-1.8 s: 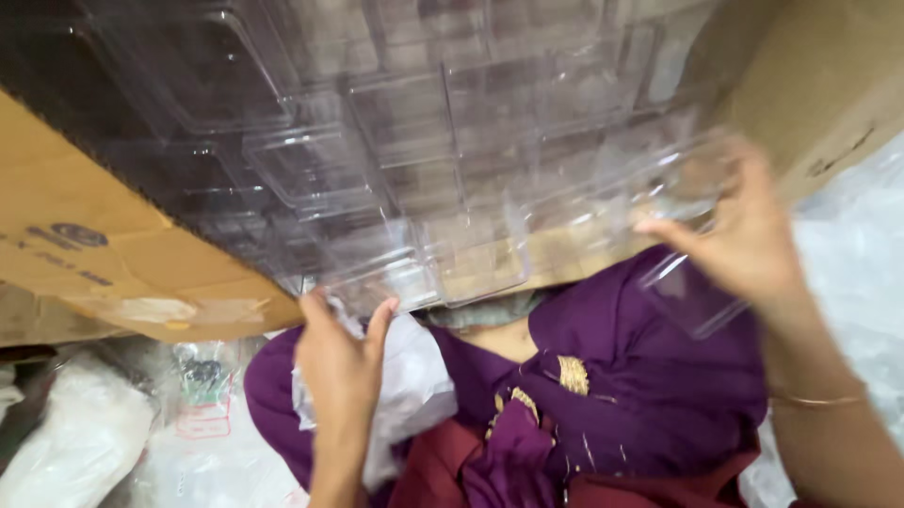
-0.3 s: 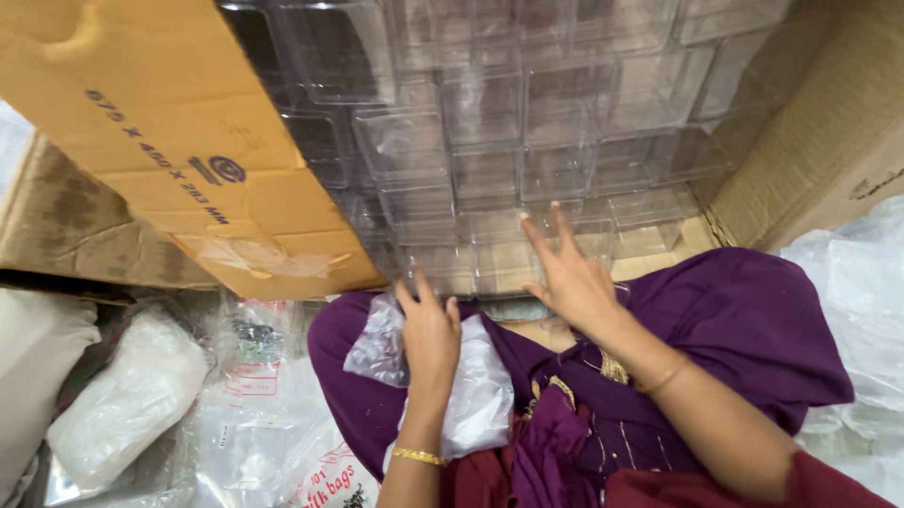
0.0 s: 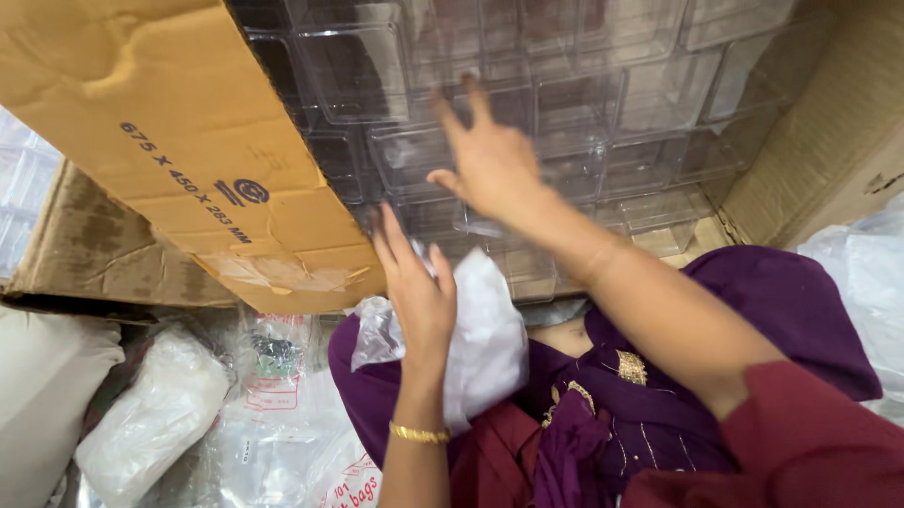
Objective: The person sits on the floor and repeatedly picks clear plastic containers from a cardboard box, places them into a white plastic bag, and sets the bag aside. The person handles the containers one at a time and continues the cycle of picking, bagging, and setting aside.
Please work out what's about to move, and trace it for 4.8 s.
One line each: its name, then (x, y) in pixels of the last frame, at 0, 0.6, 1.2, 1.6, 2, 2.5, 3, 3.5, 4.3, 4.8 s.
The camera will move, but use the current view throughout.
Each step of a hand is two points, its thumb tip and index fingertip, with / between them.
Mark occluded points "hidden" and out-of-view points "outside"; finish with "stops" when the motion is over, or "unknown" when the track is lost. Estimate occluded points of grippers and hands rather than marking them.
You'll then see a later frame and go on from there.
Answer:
bunch of white plastic bags: (473, 339) (406, 198) (485, 293) (512, 345) (523, 448) (516, 497) (526, 434) (558, 398) (559, 382) (634, 420)
clear plastic container: hidden (735, 222) (700, 237) (659, 296) (691, 317) (639, 307) hidden hidden hidden hidden
thin translucent plastic bag: hidden hidden hidden hidden hidden hidden hidden hidden (611, 338) (750, 418)
left hand: (431, 247)/(383, 202) (387, 96)/(354, 11) (512, 216)/(503, 173) (519, 261)/(506, 222) (503, 330)/(509, 321) (518, 402)/(544, 398) (467, 351)/(500, 348) (550, 343)/(540, 336) (562, 288)/(550, 284) (694, 323)/(703, 326)
right hand: (437, 187)/(446, 90) (680, 182)/(677, 136) (658, 211)/(690, 149) (646, 294)/(656, 223) (638, 276)/(659, 219) (646, 278)/(645, 254) (535, 376)/(517, 352) (590, 341)/(584, 333) (652, 272)/(644, 261) (812, 337)/(807, 329)

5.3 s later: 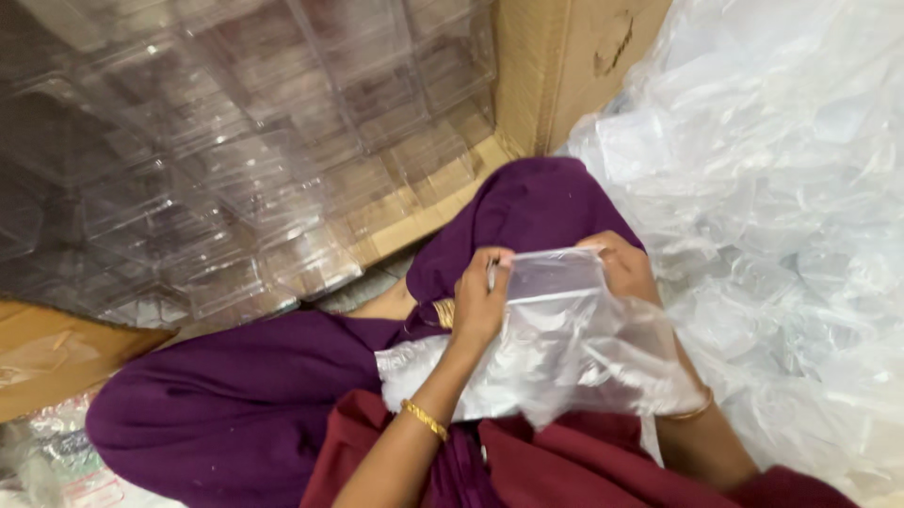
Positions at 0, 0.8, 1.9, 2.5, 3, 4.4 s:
bunch of white plastic bags: (473, 378) (509, 376) (459, 387) (367, 315) (382, 325) (453, 326)
thin translucent plastic bag: (586, 339) (610, 367) (570, 369) (425, 273) (451, 238) hidden
left hand: (508, 257)/(508, 252) (540, 329)/(563, 291) (449, 331)/(465, 321) (320, 291)/(299, 255) (356, 271)/(366, 260) (441, 284)/(444, 263)
right hand: (594, 245)/(577, 249) (568, 294)/(545, 275) (476, 326)/(470, 316) (365, 267)/(362, 254) (423, 238)/(413, 234) (470, 283)/(467, 276)

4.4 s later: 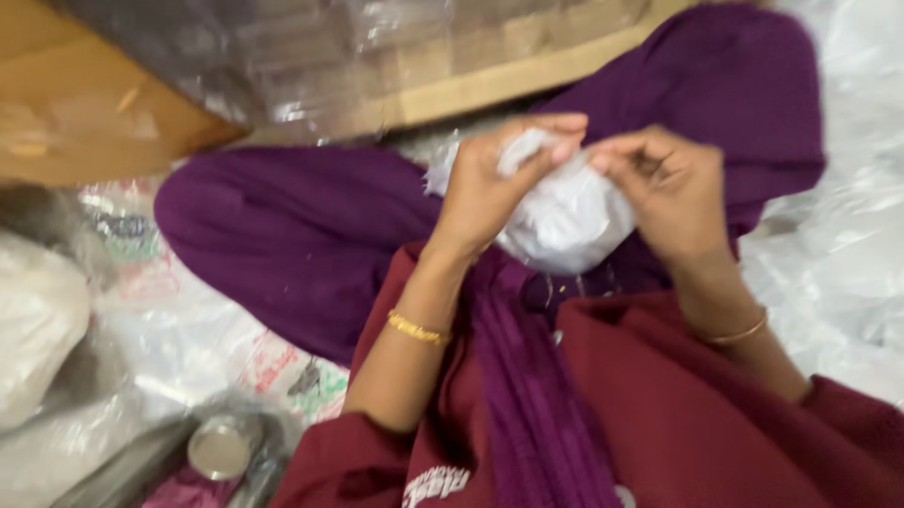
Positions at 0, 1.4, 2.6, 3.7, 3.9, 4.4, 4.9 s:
bunch of white plastic bags: (558, 209) (459, 174) (531, 214) (429, 217) (453, 192) (474, 248) (538, 201)
thin translucent plastic bag: hidden hidden hidden (426, 193) (458, 175) (528, 225) hidden
left hand: (566, 155)/(574, 130) (424, 103)/(432, 98) (545, 131)/(554, 110) (357, 121)/(343, 97) (401, 106)/(412, 91) (501, 103)/(502, 94) (538, 70)/(560, 77)
right hand: (592, 163)/(590, 154) (517, 72)/(511, 68) (569, 154)/(565, 144) (467, 87)/(451, 59) (503, 72)/(494, 66) (551, 146)/(502, 158) (789, 138)/(797, 107)

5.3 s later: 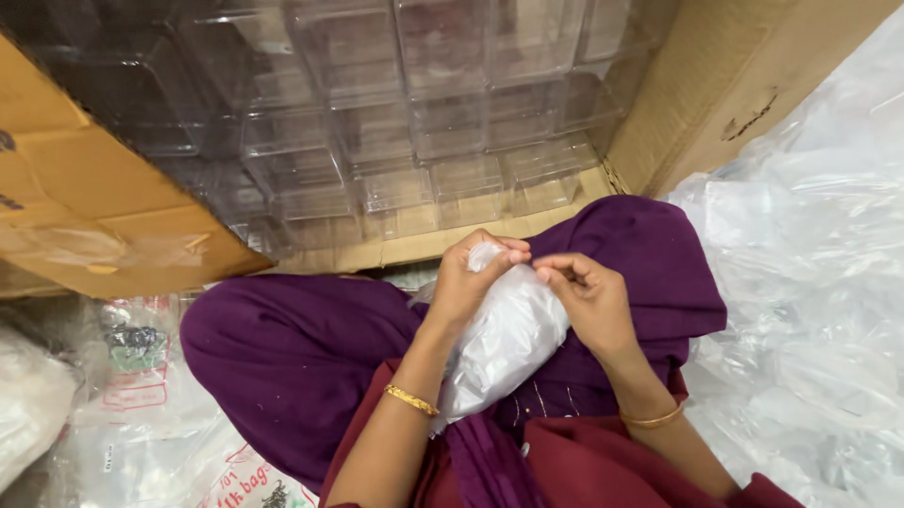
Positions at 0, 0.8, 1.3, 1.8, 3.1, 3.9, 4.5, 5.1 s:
bunch of white plastic bags: (501, 332) (503, 298) (524, 329) (579, 356) (458, 323) (470, 318) (495, 302) (505, 343)
thin translucent plastic bag: hidden (545, 256) (643, 341) (741, 393) hidden hidden hidden hidden
thin translucent plastic bag: hidden hidden hidden hidden (475, 342) (485, 286) (521, 279) (651, 376)
left hand: (514, 256)/(509, 255) (518, 196)/(510, 188) (593, 245)/(602, 239) (635, 276)/(639, 254) (475, 249)/(475, 239) (449, 222)/(436, 185) (475, 215)/(456, 183) (601, 300)/(606, 293)
right hand: (544, 280)/(541, 268) (599, 172)/(591, 163) (702, 252)/(691, 245) (734, 311)/(704, 314) (517, 248)/(507, 249) (521, 229)/(518, 177) (572, 211)/(569, 181) (694, 298)/(678, 294)

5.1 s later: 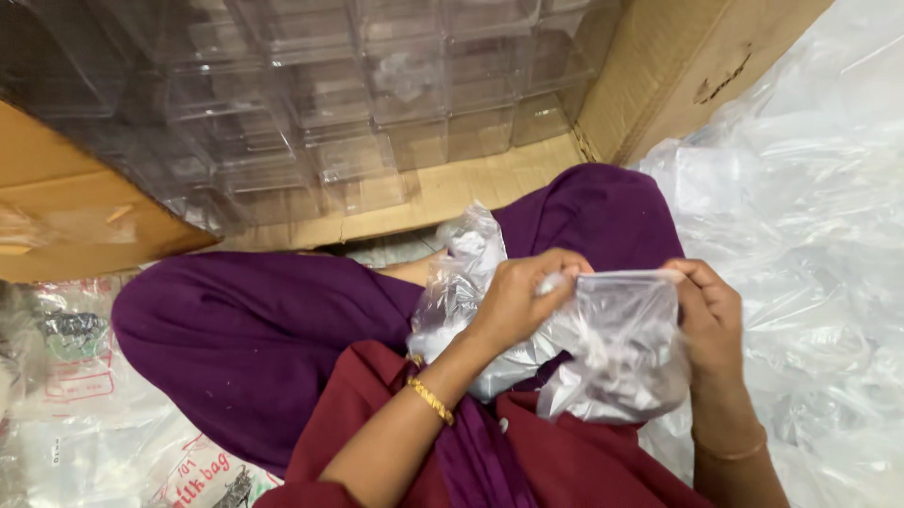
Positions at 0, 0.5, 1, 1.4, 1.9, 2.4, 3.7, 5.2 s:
bunch of white plastic bags: (473, 317) (484, 306) (512, 331) (492, 337) (467, 321) (401, 269) (374, 238) (375, 245)
thin translucent plastic bag: (619, 346) (603, 377) (679, 336) (751, 297) (751, 297) (751, 297) (751, 297) hidden
thin translucent plastic bag: hidden hidden (619, 325) (576, 324) (522, 326) (394, 206) hidden hidden
left hand: (570, 272)/(575, 264) (599, 255)/(602, 232) (569, 240)/(580, 232) (550, 260)/(559, 239) (470, 240)/(485, 245) (343, 193)/(332, 193) (331, 183)/(278, 154) (332, 205)/(281, 164)
right hand: (662, 268)/(647, 264) (649, 303)/(616, 311) unknown

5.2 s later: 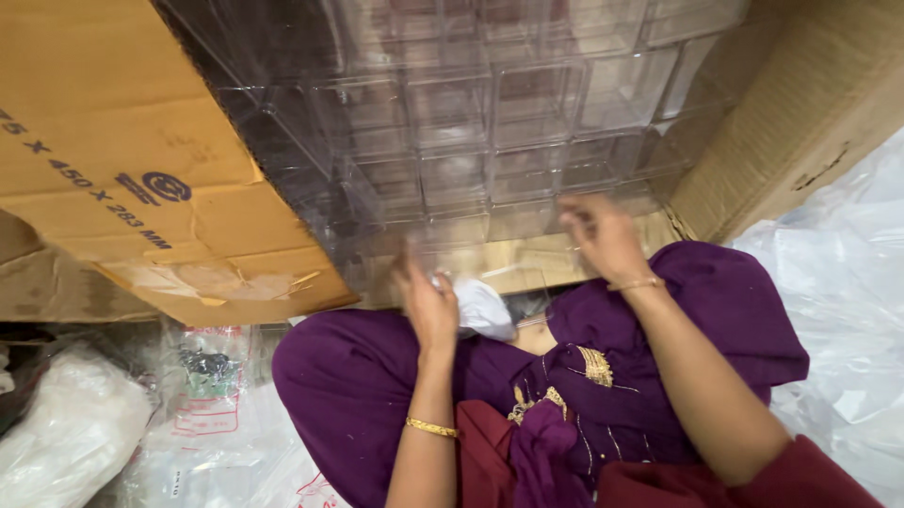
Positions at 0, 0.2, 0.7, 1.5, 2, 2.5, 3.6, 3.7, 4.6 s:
bunch of white plastic bags: (477, 308) (494, 323) (511, 496) (514, 469) (525, 470) (492, 377) outside outside (421, 507)
clear plastic container: hidden hidden (515, 264) (520, 395) (539, 392) (565, 259) (530, 230) stops
clear plastic lid: hidden hidden hidden (577, 364) (569, 389) hidden hidden hidden hidden
clear plastic container: hidden hidden hidden hidden hidden hidden (458, 430) (464, 437) (418, 424)
left hand: (440, 269)/(403, 233) (472, 285)/(452, 250) outside/(544, 460) (486, 357)/(525, 349) (512, 353)/(537, 334) (467, 297)/(444, 280) (398, 416)/(464, 374) (401, 414)/(468, 371) (355, 421)/(426, 354)
right hand: (575, 221)/(570, 202) (594, 241)/(589, 227) (519, 286)/(536, 267) (564, 439)/(566, 316) (565, 462)/(549, 331) (519, 289)/(586, 220) (506, 308)/(510, 311) (499, 299)/(505, 304) (469, 313)/(469, 296)

